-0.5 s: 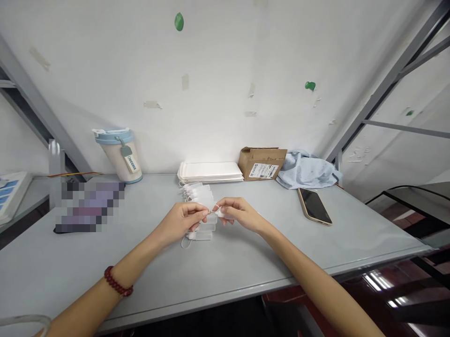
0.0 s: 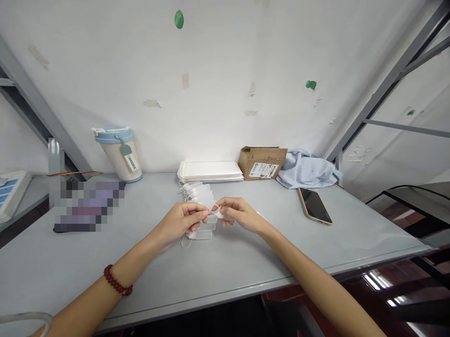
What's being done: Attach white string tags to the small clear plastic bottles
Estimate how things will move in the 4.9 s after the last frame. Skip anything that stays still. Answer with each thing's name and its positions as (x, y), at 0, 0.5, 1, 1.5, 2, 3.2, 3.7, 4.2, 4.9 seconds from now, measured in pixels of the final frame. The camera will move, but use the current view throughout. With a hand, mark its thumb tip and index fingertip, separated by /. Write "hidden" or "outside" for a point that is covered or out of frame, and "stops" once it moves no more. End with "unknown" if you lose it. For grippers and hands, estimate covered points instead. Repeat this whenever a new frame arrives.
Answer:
small clear plastic bottle with white cap and string loop: (221, 214) (220, 216) (220, 220) (220, 216) (213, 207) (209, 208) stops
small clear plastic bottle with white cap and string loop: hidden (261, 217) (261, 217) (261, 217) hidden (260, 213) (227, 211) (223, 215) (224, 215)
left hand: (210, 211)/(207, 222) (211, 216)/(209, 225) (213, 219)/(212, 230) (214, 221)/(214, 220) (198, 209)/(198, 214) (197, 202)/(190, 215) (204, 206)/(206, 204) (208, 215)/(210, 220) (209, 216)/(212, 222)
right hand: (221, 211)/(213, 213) (220, 213)/(213, 214) (221, 219)/(213, 217) (220, 213)/(215, 211) (218, 211)/(218, 207) (260, 218)/(261, 216) (226, 213)/(225, 220) (221, 216)/(221, 224) (223, 216)/(222, 224)

